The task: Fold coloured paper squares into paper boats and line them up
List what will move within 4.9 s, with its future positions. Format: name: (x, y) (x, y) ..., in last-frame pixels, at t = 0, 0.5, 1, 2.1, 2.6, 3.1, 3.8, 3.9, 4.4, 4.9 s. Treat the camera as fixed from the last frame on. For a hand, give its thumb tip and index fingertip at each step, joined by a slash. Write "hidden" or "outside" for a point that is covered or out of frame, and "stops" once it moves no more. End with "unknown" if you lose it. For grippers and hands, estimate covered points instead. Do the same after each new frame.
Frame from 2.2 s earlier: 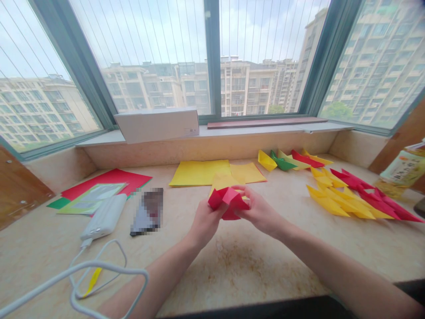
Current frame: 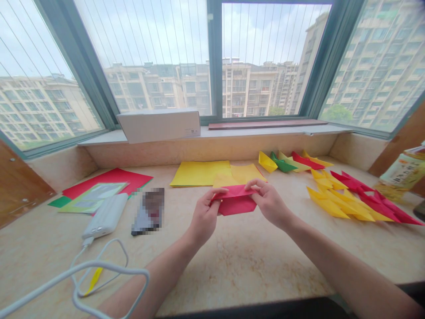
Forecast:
red origami paper boat: (236, 200) (240, 200) (238, 199) (232, 200) (234, 206) (234, 199) (226, 199) (225, 199) (228, 197) (228, 197)
left hand: (224, 199)/(227, 193) (223, 198)/(229, 199) (235, 205)/(229, 198) (226, 197)/(221, 190) (228, 198)/(229, 201) (223, 191)/(222, 192) (226, 194)/(229, 192) (227, 195)/(230, 193) (225, 194)/(227, 191) (230, 197)/(232, 194)
right hand: (245, 194)/(246, 191) (248, 190)/(248, 190) (249, 193)/(250, 195) (242, 193)/(237, 187) (239, 198)/(239, 201) (241, 196)/(242, 197) (235, 216)/(230, 210) (236, 208)/(232, 201) (241, 201)/(235, 204) (240, 206)/(231, 205)

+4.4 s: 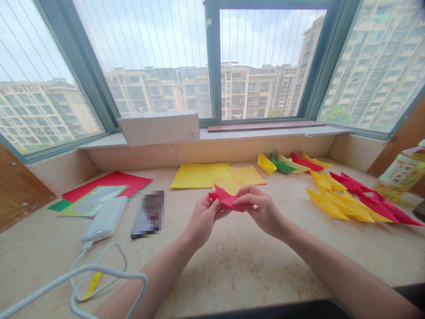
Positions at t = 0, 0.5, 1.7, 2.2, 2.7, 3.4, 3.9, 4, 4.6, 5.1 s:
red origami paper boat: (227, 199) (227, 199) (241, 204) (241, 204) (239, 197) (237, 199) (238, 204) (239, 201) (230, 203) (227, 208)
left hand: (224, 196)/(226, 193) (229, 199)/(231, 196) (244, 217)/(243, 223) (240, 221)/(235, 234) (238, 213)/(243, 222) (239, 213)/(239, 223) (238, 215)/(234, 226) (238, 215)/(234, 225) (223, 207)/(222, 212) (223, 211)/(220, 216)
right hand: (240, 203)/(234, 206) (239, 208)/(230, 207) (249, 189)/(250, 189) (251, 187)/(246, 190) (251, 189)/(241, 182) (245, 189)/(239, 193) (250, 184)/(245, 190) (252, 182)/(245, 189) (245, 192)/(239, 190) (238, 209)/(235, 208)

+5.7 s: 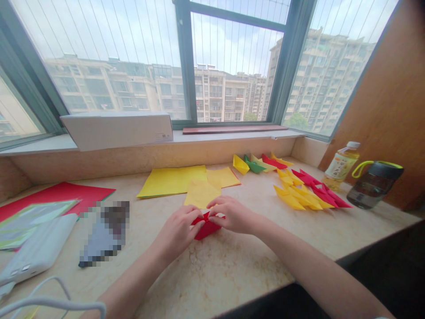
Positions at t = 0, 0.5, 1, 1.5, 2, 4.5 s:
red origami paper boat: (207, 226) (209, 226) (208, 225) (209, 224) (206, 219) (265, 177)
left hand: (202, 222)/(204, 223) (207, 229)/(206, 228) (206, 227)/(207, 232) (208, 227)/(210, 229) (203, 221)/(207, 226) (199, 215)/(202, 216)
right hand: (211, 219)/(210, 222) (216, 229)/(215, 227) (212, 226)/(212, 228) (209, 226)/(209, 228) (208, 221)/(209, 224) (273, 175)/(277, 172)

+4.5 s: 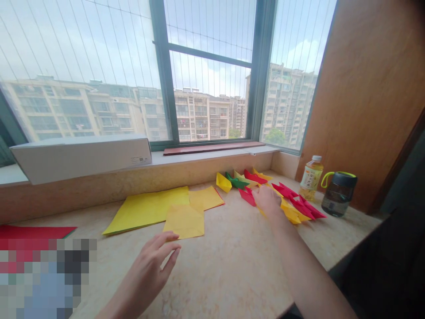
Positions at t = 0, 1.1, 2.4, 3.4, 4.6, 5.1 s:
creased golden-yellow paper square: (184, 222) (184, 222) (184, 222) (184, 222) (192, 213) (195, 216)
left hand: (178, 250)/(181, 250) (179, 253)/(184, 255) (179, 254)/(183, 256) (179, 256)/(181, 258) (177, 254)/(183, 233) (174, 253)/(182, 247)
right hand: (255, 192)/(259, 189) (261, 194)/(258, 194) (199, 239)/(195, 238) (195, 245)/(196, 243) (208, 234)/(205, 223) unknown

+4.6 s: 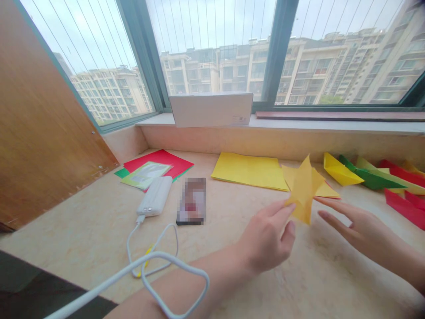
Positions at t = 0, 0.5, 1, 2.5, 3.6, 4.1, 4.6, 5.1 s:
creased golden-yellow paper square: (303, 188) (337, 199) (308, 217) (298, 223) (297, 228) (305, 253) (308, 252) (313, 243)
left hand: (295, 226)/(300, 207) (293, 224)/(300, 222) (264, 190)/(295, 206) (286, 203)/(282, 194) (288, 208)/(275, 195) (301, 235)/(308, 236) (301, 225)/(304, 226) (292, 225)/(292, 225)

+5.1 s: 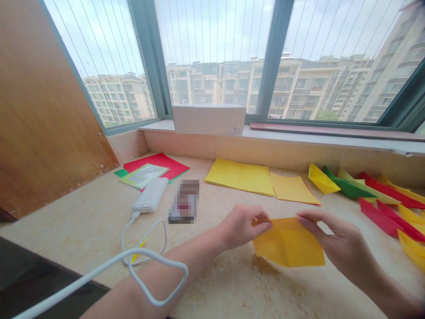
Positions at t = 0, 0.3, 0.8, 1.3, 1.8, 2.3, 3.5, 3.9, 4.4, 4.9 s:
creased golden-yellow paper square: (289, 242) (278, 208) (279, 228) (269, 221) (266, 220) (278, 235) (278, 241) (285, 245) (268, 211) (286, 227)
left hand: (271, 224)/(271, 225) (266, 205)/(260, 203) (277, 214)/(281, 213) (270, 208)/(277, 212) (266, 204)/(266, 205) (284, 226)/(281, 227) (279, 218)/(287, 226) (285, 228)/(275, 230) (266, 203)/(262, 203) (280, 231)/(271, 233)
right hand: (301, 220)/(298, 214) (298, 214)/(297, 194) (287, 227)/(280, 207) (277, 241)/(268, 212) (277, 232)/(272, 212) (284, 225)/(280, 236) (288, 222)/(279, 218) (288, 221)/(282, 205) (287, 235)/(274, 218) (294, 219)/(293, 205)

